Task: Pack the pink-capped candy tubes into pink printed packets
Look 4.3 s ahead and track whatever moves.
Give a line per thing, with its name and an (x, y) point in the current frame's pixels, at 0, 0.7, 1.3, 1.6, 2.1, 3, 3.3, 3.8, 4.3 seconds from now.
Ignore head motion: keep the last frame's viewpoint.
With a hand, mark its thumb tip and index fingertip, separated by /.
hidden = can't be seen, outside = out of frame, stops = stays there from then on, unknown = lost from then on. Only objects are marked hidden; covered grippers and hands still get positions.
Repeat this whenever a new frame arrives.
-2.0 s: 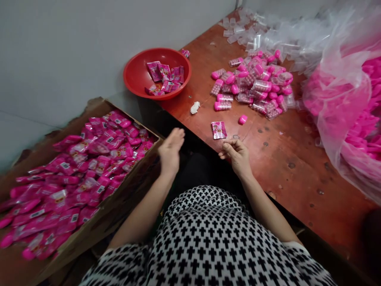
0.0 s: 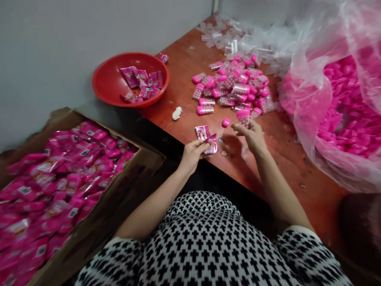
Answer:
pink printed packet: (210, 145) (216, 151) (213, 155) (211, 151) (204, 143) (213, 139) (211, 140) (206, 141) (206, 148)
pink-capped candy tube: (243, 118) (232, 129) (222, 134) (220, 131) (217, 155) (215, 154) (216, 151) (211, 150) (210, 151)
left hand: (211, 143)/(210, 145) (216, 151)/(215, 154) (214, 157)/(213, 160) (212, 149)/(212, 152) (204, 142)/(204, 143) (217, 148)/(216, 151) (217, 147)/(217, 152) (212, 142)/(209, 146) (213, 154)/(210, 161)
right hand: (233, 125)/(234, 124) (217, 136)/(225, 138) (208, 142)/(218, 141) (212, 135)/(218, 137) (213, 161)/(213, 163) (214, 157)/(211, 160) (211, 155)/(212, 160) (213, 157)/(215, 155) (208, 160)/(215, 158)

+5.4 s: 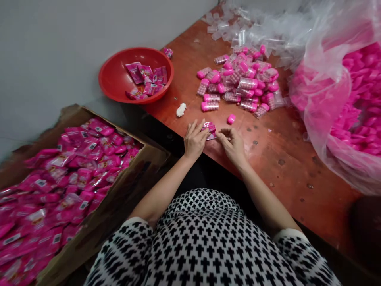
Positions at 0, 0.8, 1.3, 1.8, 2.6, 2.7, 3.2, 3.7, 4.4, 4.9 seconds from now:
pink printed packet: (209, 130) (217, 143) (213, 135) (216, 140) (217, 134) (218, 132) (219, 132) (226, 142) (210, 128) (210, 131)
pink-capped candy tube: (261, 111) (263, 110) (256, 119) (224, 150) (221, 151) (222, 149) (223, 149) (219, 160) (215, 146) (216, 148)
left hand: (210, 134)/(211, 130) (218, 141)/(214, 143) (208, 135)/(208, 136) (210, 134)/(208, 138) (223, 137)/(220, 140) (223, 139)/(221, 141) (224, 141)/(223, 142) (227, 150)/(226, 152) (212, 134)/(214, 140) (218, 138)/(217, 143)
right hand: (217, 135)/(221, 133) (261, 106)/(264, 112) (253, 124)/(255, 124) (224, 156)/(227, 153) (221, 154)/(223, 152) (221, 153)/(223, 151) (221, 152)/(224, 150) (233, 132)/(231, 129) (215, 154)/(217, 148) (218, 153)/(219, 151)

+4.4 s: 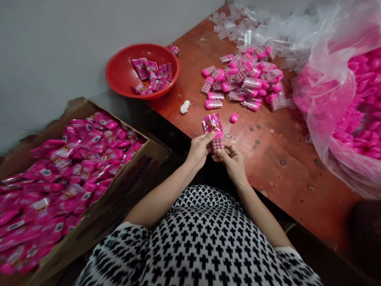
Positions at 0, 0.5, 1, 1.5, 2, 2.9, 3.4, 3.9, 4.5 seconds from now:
pink printed packet: (214, 125) (213, 128) (213, 138) hidden hidden hidden hidden hidden hidden
pink printed packet: (210, 127) (210, 127) (210, 127) (210, 127) (211, 129) (215, 138) (212, 134) (205, 133) (212, 134)
pink-capped candy tube: (250, 105) (250, 105) (250, 105) (250, 105) (250, 105) (251, 104) (256, 116) (241, 128) (216, 150)
left hand: (215, 131)/(216, 137) (220, 136)/(219, 141) (221, 149)/(221, 155) (173, 128)/(175, 124) (213, 131)/(216, 130) (217, 136)/(213, 140) (212, 134)/(210, 138) (207, 131)/(206, 135) (213, 134)/(211, 137)
right hand: (218, 151)/(219, 146) (220, 150)/(221, 149) (215, 149)/(222, 148) (223, 140)/(225, 146) (227, 133)/(229, 139) (247, 104)/(247, 103) (263, 114)/(264, 112) unknown

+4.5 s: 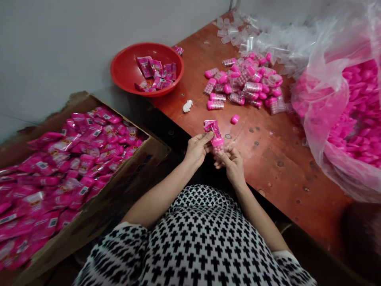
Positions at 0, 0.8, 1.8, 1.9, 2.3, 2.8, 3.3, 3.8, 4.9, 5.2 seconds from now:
pink printed packet: (214, 132) (220, 131) (223, 131) (223, 130) (224, 134) (221, 133) (228, 138) (226, 137) (215, 127) (216, 130)
left hand: (215, 133)/(213, 136) (223, 138)/(221, 143) (224, 139)/(221, 144) (225, 140)/(222, 144) (225, 139)/(222, 145) (225, 139)/(223, 143) (225, 147)/(226, 150) (224, 146)/(222, 150) (217, 137)/(217, 141) (222, 139)/(222, 143)
right hand: (220, 151)/(222, 150) (221, 150)/(224, 149) (223, 149)/(224, 149) (223, 148)/(224, 150) (221, 150)/(224, 150) (218, 152)/(222, 152) (236, 138)/(233, 133) (231, 129)/(231, 132) (221, 149)/(222, 147) (219, 151)/(221, 149)

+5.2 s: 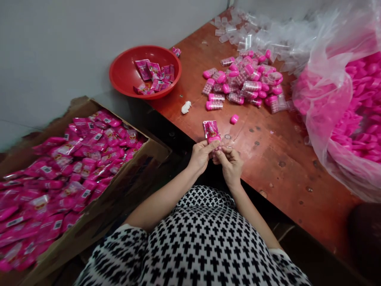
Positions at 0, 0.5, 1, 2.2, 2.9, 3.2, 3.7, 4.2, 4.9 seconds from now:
pink printed packet: (212, 131) (213, 131) (217, 131) (223, 130) (216, 131) (216, 134) (210, 136) (209, 136) (206, 140)
left hand: (220, 140)/(220, 144) (215, 135)/(217, 137) (222, 137)/(218, 141) (216, 140)/(217, 145) (211, 135)/(215, 142) (219, 140)/(218, 149) (221, 142)/(218, 153) (219, 143)/(217, 150) (214, 146)/(212, 153)
right hand: (218, 152)/(220, 150) (224, 149)/(223, 149) (225, 150)/(220, 149) (227, 148)/(223, 151) (223, 147)/(219, 151) (222, 149)/(219, 151) (219, 153)/(220, 150) (222, 153)/(222, 147) (215, 157)/(219, 152)

